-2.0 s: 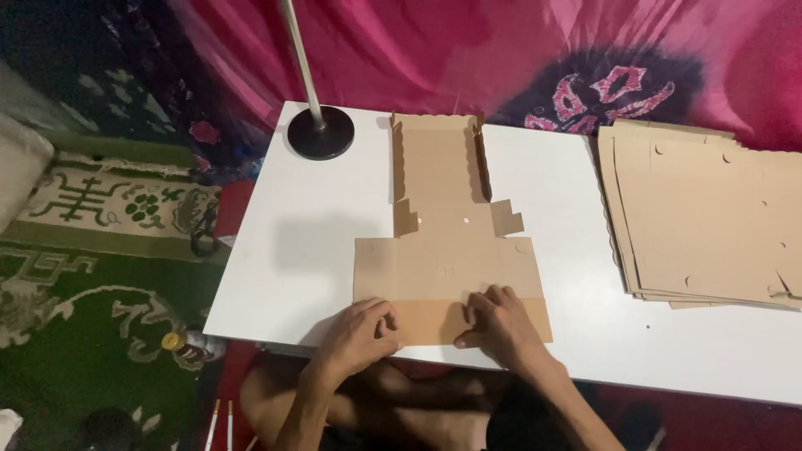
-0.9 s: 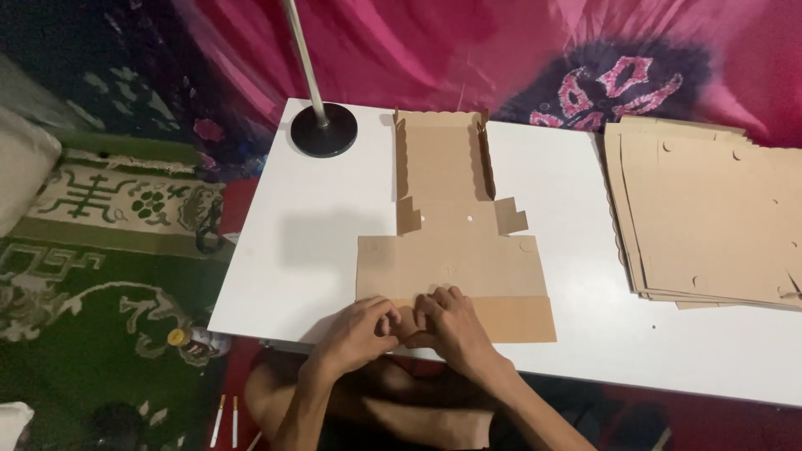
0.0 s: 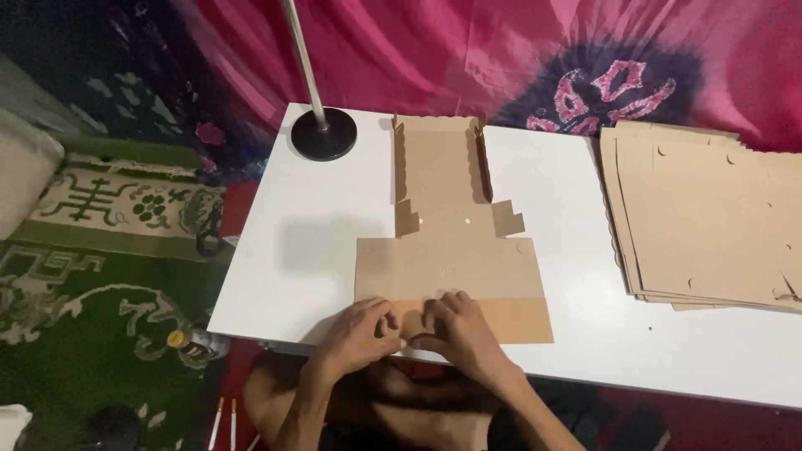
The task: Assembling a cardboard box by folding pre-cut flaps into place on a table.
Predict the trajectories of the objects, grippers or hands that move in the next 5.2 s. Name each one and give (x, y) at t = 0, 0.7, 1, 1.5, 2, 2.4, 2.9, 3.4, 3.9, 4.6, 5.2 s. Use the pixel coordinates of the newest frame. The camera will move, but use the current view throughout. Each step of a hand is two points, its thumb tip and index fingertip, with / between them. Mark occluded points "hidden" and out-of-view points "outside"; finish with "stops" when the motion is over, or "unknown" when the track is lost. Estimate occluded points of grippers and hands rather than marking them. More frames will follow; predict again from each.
right hand: (417, 346)/(431, 331) (479, 349)/(497, 331) (506, 351)/(522, 336) (425, 349)/(442, 334) (421, 346)/(431, 329) (503, 350)/(522, 337) (417, 347)/(430, 321) (456, 349)/(470, 324) (486, 341)/(503, 322) (414, 343)/(431, 320) (510, 345)/(527, 331)

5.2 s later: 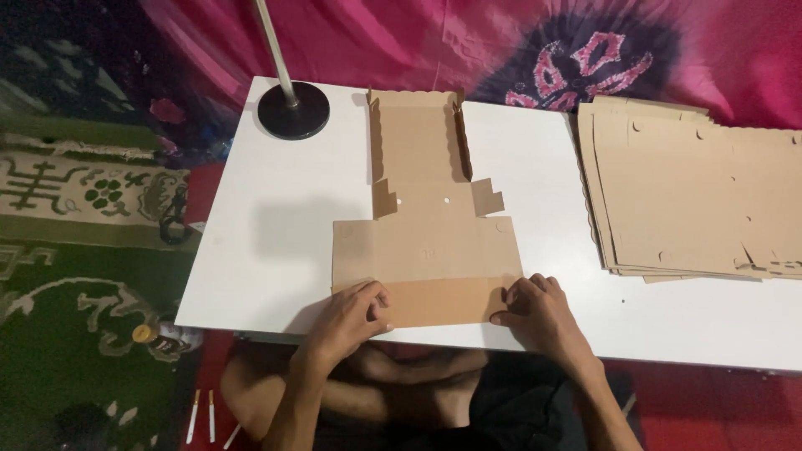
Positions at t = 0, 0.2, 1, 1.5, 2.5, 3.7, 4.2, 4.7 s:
right hand: (494, 322)/(510, 308) (428, 328)/(442, 309) (477, 328)/(496, 316) (435, 323)/(448, 309) (493, 321)/(506, 309) (493, 321)/(506, 307) (386, 329)/(399, 305) (481, 331)/(499, 316)

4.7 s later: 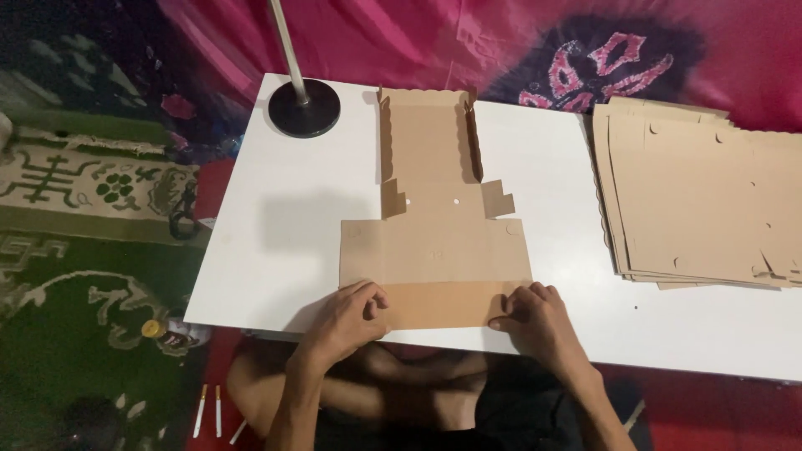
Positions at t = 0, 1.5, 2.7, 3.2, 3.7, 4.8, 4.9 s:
left hand: (380, 326)/(380, 312) (381, 331)/(384, 311) (410, 317)/(420, 302) (500, 322)/(496, 297) (481, 330)/(461, 285) (497, 326)/(473, 268) (479, 328)/(451, 270)
right hand: (491, 333)/(509, 318) (471, 322)/(485, 307) (502, 320)/(511, 305) (509, 328)/(516, 314) (505, 332)/(517, 316) stops

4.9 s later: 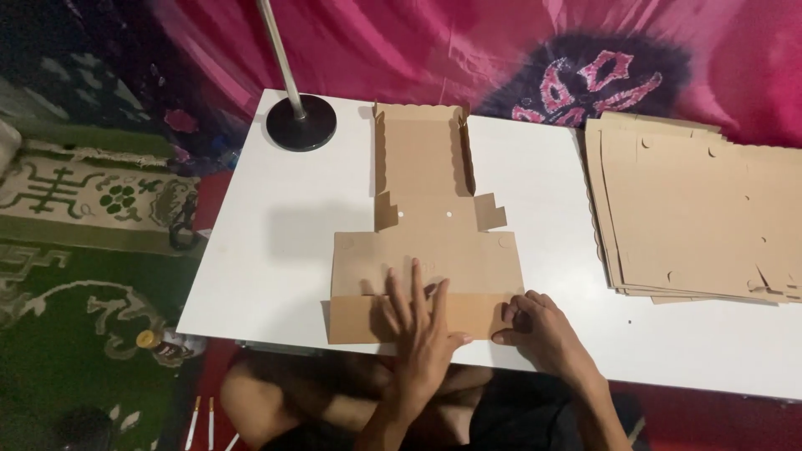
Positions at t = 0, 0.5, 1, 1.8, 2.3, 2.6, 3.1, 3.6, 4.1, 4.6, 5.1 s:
left hand: (474, 340)/(446, 281) (412, 336)/(371, 273) (483, 340)/(450, 270) (486, 340)/(464, 274) (413, 338)/(366, 276) (389, 340)/(345, 277) (496, 341)/(467, 272) (388, 340)/(337, 285) (499, 334)/(466, 268) (398, 340)/(338, 283) (485, 333)/(462, 269)

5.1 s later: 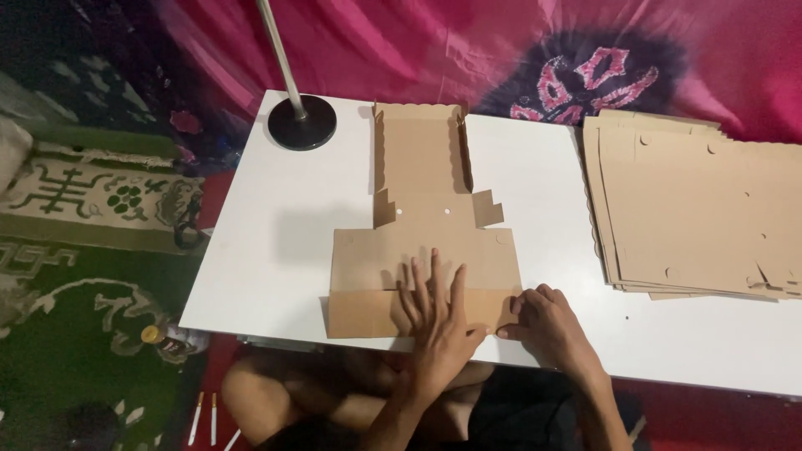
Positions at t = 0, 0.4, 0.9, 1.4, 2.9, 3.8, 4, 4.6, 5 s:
left hand: (485, 332)/(461, 267) (462, 338)/(419, 274) (413, 335)/(369, 274) (475, 339)/(438, 276) (389, 337)/(342, 287) (440, 335)/(396, 274) (385, 335)/(332, 286) (488, 331)/(457, 268) (422, 335)/(372, 276)

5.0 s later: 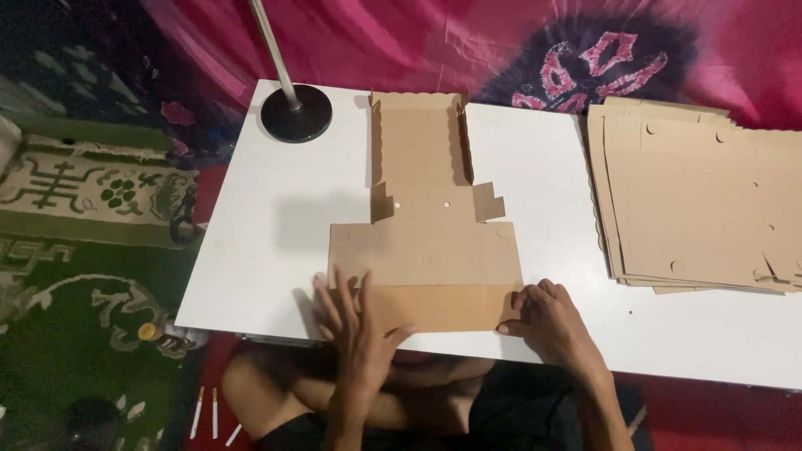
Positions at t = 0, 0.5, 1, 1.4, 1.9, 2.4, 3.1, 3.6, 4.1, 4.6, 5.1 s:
brown pre-cut cardboard box blank: (424, 222) (421, 221) (421, 221) (426, 221) (444, 244) (444, 243) (466, 247) (465, 245) (454, 250) (448, 251) (437, 243)
left hand: (419, 330)/(368, 271) (459, 325)/(426, 267) (439, 327)/(396, 266) (380, 326)/(341, 275) (362, 312)/(341, 279) (376, 314)/(393, 284) (341, 301)/(353, 298) (323, 265)/(338, 257) (486, 240)/(476, 200) (482, 251)/(476, 203) (532, 328)/(530, 284)
right hand: (500, 337)/(518, 318) (499, 336)/(516, 314) (498, 337)/(517, 315) (503, 333)/(519, 285) (516, 306)/(518, 296) (505, 205)/(532, 187) (571, 239)/(577, 230) (563, 273)/(573, 260) (547, 294)/(561, 279) (542, 240)/(549, 211) (527, 220)/(534, 193)

